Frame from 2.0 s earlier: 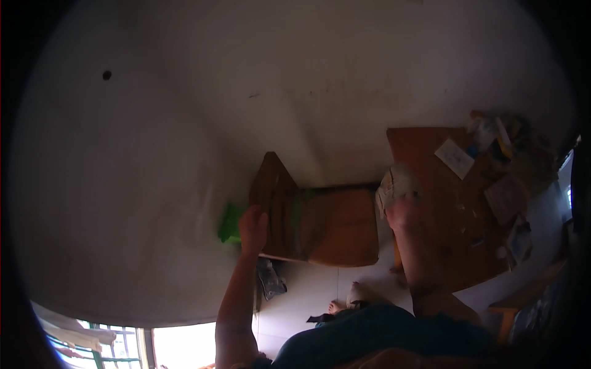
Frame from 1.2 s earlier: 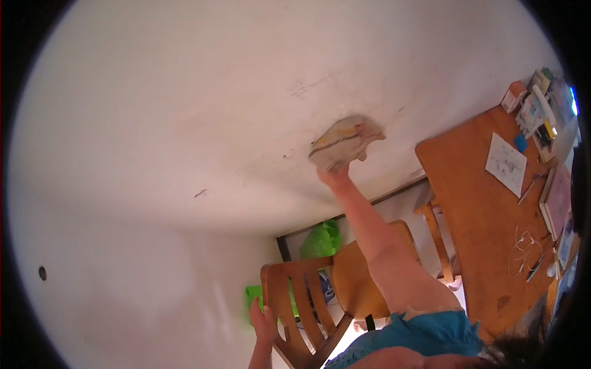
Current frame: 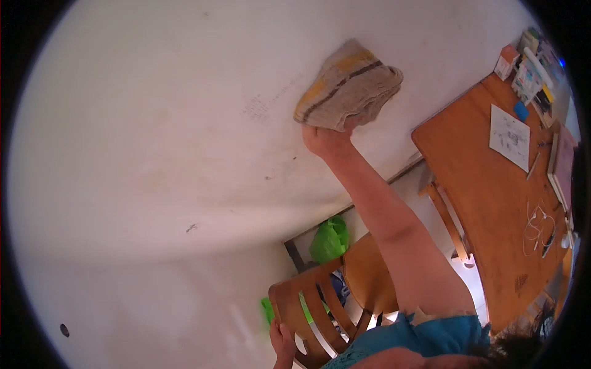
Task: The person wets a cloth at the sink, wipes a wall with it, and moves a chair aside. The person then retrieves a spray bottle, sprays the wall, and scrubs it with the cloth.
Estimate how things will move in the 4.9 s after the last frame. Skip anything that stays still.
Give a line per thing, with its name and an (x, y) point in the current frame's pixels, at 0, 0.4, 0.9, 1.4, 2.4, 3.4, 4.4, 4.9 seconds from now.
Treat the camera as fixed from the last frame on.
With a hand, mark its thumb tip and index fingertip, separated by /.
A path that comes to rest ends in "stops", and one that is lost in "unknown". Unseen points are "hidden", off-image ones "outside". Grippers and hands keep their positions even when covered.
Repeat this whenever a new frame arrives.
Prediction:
beige striped cloth: (349, 89) (390, 85) (414, 127) (410, 122) (401, 172) (386, 111) (436, 43) (463, 21)
left hand: (284, 326)/(279, 319) (282, 326)/(278, 320) (283, 323)/(279, 315) (351, 284)/(337, 262) (412, 224)/(415, 196) (241, 56)/(207, 8) unknown
right hand: (325, 92)/(324, 84) (369, 70)/(365, 64) (378, 124)/(390, 113) (421, 94)/(418, 101) (417, 176)/(402, 169) (351, 133)/(366, 111) (414, 59)/(425, 42) (444, 24)/(441, 30)

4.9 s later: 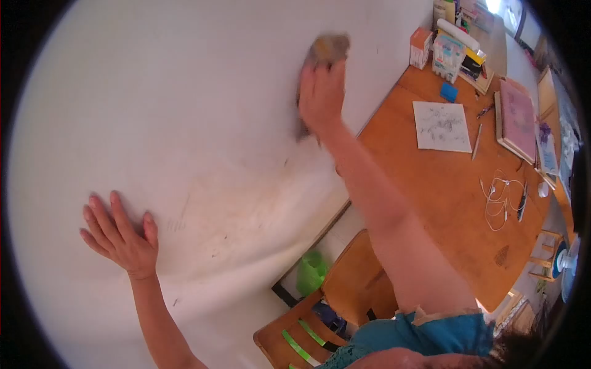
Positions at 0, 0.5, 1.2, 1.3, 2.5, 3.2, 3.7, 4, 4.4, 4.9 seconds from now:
beige striped cloth: (325, 55) (325, 118) (345, 113) (329, 144) (288, 190) (287, 185) (284, 194) (261, 168) (249, 160) (278, 186)
right hand: (303, 73)/(306, 78) (307, 125)/(314, 110) (329, 125)/(330, 125) (311, 148)/(316, 145) (271, 203)/(273, 194) (276, 198)/(279, 190) (268, 205)/(266, 193) (259, 193)/(249, 179) (249, 186)/(238, 173) (270, 190)/(263, 179)

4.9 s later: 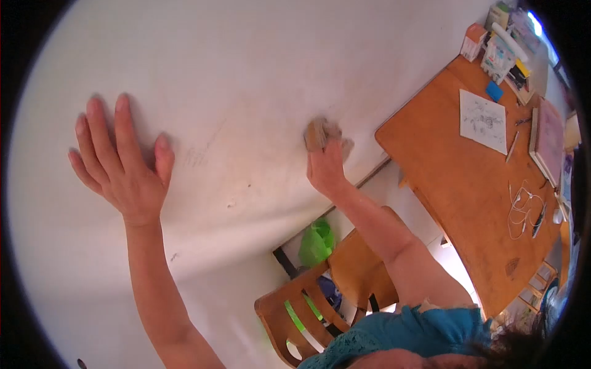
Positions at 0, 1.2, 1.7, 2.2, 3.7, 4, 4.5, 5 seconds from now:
beige striped cloth: (324, 135) (351, 141) (375, 116) (396, 75) outside outside outside (466, 355)
wooden slat-back chair: (334, 291) (334, 291) (334, 291) (334, 291) (334, 291) (334, 291) (341, 292) (351, 319)
left hand: (158, 130)/(123, 96) (163, 130)/(123, 91) (165, 127)/(127, 88) (168, 125)/(127, 86) outside outside (307, 352)/(300, 340) outside
right hand: (314, 139)/(308, 124) (361, 126)/(368, 115) (374, 108)/(376, 106) (382, 89)/(383, 81) outside outside (460, 367)/(466, 360) (462, 356)/(465, 348)

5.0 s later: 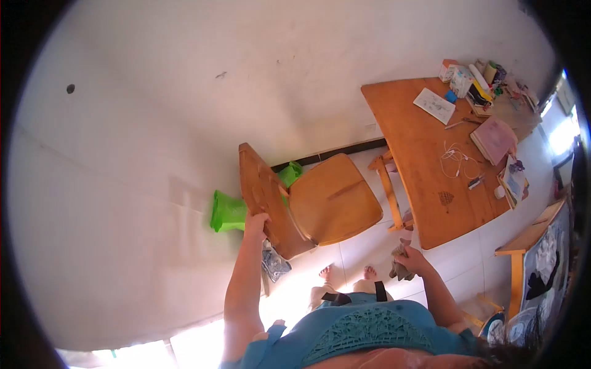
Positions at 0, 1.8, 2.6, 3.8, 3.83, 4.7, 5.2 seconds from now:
beige striped cloth: (401, 265) (495, 290) (548, 233) (562, 161) (562, 162) (564, 137) (565, 131)
wooden slat-back chair: (295, 204) (296, 292) (296, 292) hidden hidden hidden hidden
left hand: (268, 216)/(261, 206) (415, 281)/(418, 270) (549, 239)/(545, 241) (563, 159)/(561, 163) (563, 159)/(561, 163) (565, 136)/(563, 137) (565, 129)/(564, 130)
right hand: (396, 258)/(399, 256) (498, 289)/(494, 283) (553, 231)/(550, 226) (556, 208)/(556, 209) (555, 214)/(554, 215) (570, 178)/(569, 179) (571, 179)/(571, 178)

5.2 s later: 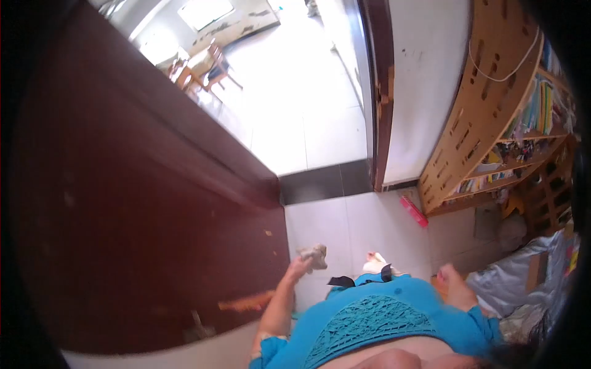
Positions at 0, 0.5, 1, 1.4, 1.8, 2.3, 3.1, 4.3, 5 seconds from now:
beige striped cloth: (314, 256) (271, 162) (262, 106) (251, 96) (250, 71) (247, 55) (254, 32) (258, 17) (275, 2)
left hand: (311, 260)/(312, 256) (271, 160)/(276, 162) (262, 105)/(264, 108) (251, 94)/(252, 98) (250, 70)/(251, 72) (247, 54)/(247, 56) (253, 32)/(253, 33) (258, 16)/(258, 17) (275, 2)/(275, 3)
right hand: (436, 269)/(435, 273) (325, 130)/(326, 132) (349, 109)/(348, 111) (302, 56)/(303, 58) (314, 51)/(314, 52) (288, 31)/(288, 33) (294, 25)/(294, 25) (281, 7)/(281, 7) (293, 4)/(293, 4)

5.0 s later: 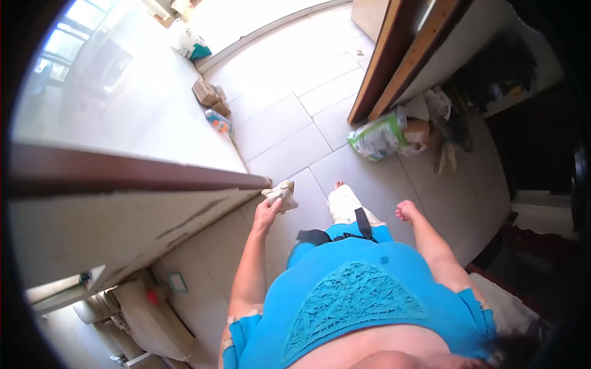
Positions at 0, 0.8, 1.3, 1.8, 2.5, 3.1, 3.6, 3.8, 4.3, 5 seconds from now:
beige striped cloth: (282, 196) (242, 49) outside outside outside outside outside outside outside outside
left hand: (281, 201)/(282, 201) (243, 46)/(243, 51) outside outside outside outside outside outside outside outside
right hand: (397, 205)/(396, 207) (330, 52)/(330, 55) (325, 11)/(326, 14) outside outside outside outside outside outside outside

